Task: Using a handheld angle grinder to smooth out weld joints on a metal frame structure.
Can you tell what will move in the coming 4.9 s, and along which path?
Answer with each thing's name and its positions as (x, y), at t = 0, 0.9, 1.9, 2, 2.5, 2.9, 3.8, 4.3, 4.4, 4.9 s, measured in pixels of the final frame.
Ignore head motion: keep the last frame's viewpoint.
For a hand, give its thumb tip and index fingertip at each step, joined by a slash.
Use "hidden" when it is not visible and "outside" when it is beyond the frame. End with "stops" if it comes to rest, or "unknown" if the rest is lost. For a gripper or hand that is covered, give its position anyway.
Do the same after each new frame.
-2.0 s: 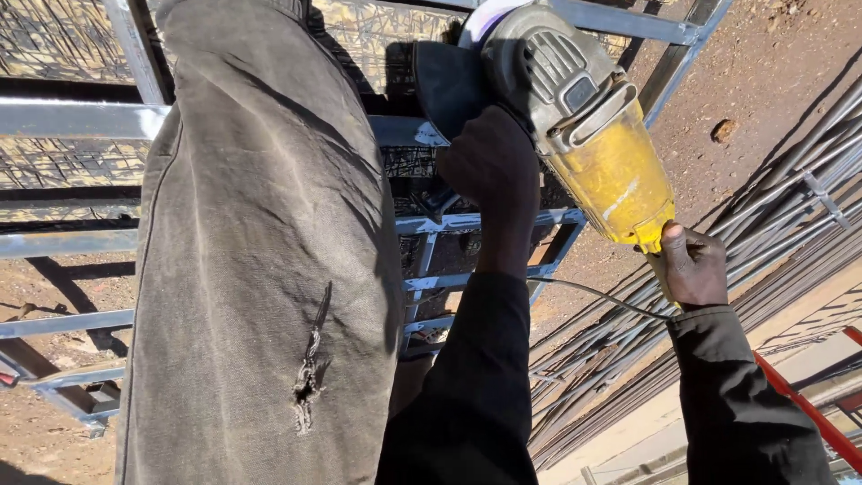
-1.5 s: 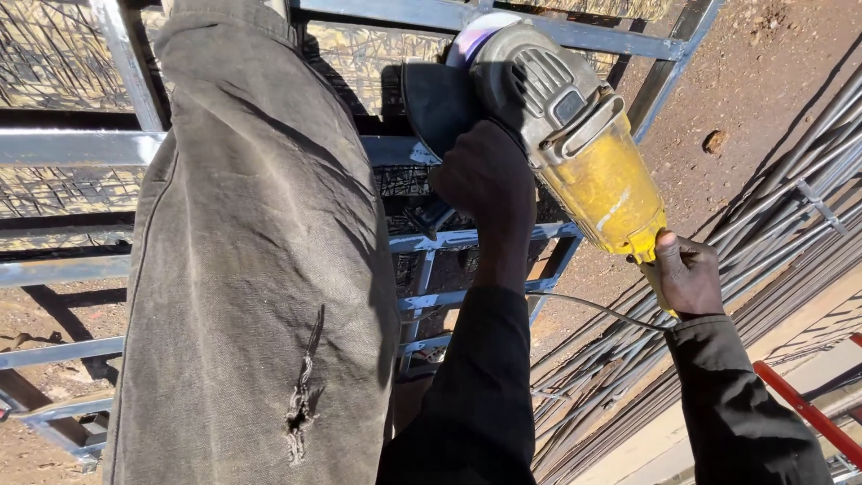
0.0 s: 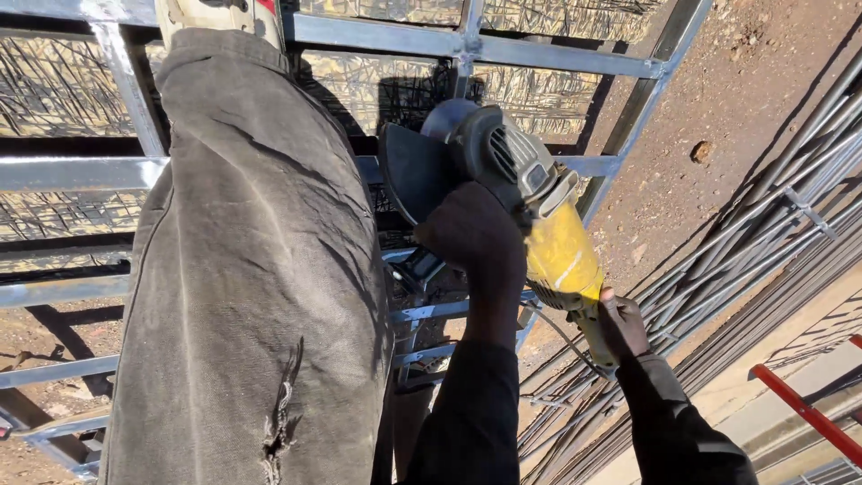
yellow and grey angle grinder: (539, 205) (536, 179) (523, 178) (539, 159) outside (614, 0) (525, 73) (534, 70) (539, 71) (555, 53)
left hand: (463, 160)/(473, 181) (450, 183)/(463, 205) (442, 182)/(450, 195) (453, 147)/(467, 161) outside outside (460, 103)/(423, 89) (442, 67)/(452, 85) (427, 59)/(447, 88) (475, 13)/(468, 20)
right hand: (606, 291)/(601, 332) (612, 264)/(589, 290) (593, 250)/(576, 294) (595, 249)/(584, 288) (739, 136)/(664, 186) (716, 122)/(718, 201) (605, 191)/(599, 231) (613, 190)/(607, 223) (611, 197)/(601, 230) (596, 179)/(609, 220)

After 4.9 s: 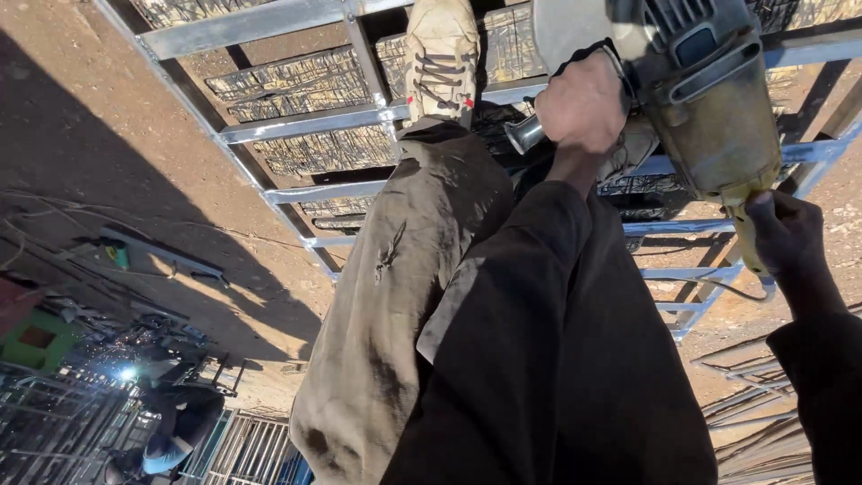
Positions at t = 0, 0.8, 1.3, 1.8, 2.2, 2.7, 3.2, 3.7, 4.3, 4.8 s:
yellow and grey angle grinder: (700, 88) (672, 91) (661, 110) (657, 89) (562, 81) (472, 69) (411, 101) (452, 92) (441, 71) (462, 80)
left hand: (606, 86)/(601, 90) (574, 87)/(580, 99) (571, 106)/(573, 113) (563, 94)/(567, 105) (505, 113)/(483, 114) (426, 121)/(419, 134) (372, 158)/(379, 163) (399, 143)/(404, 154) (400, 126)/(402, 128) (415, 132)/(420, 135)
right hand: (753, 192)/(764, 232) (728, 205)/(711, 234) (704, 220)/(693, 248) (704, 202)/(686, 227) (670, 172)/(671, 170) (603, 127)/(625, 127) (519, 152)/(538, 147) (599, 158)/(612, 169) (561, 130)/(587, 160) (578, 138)/(602, 163)

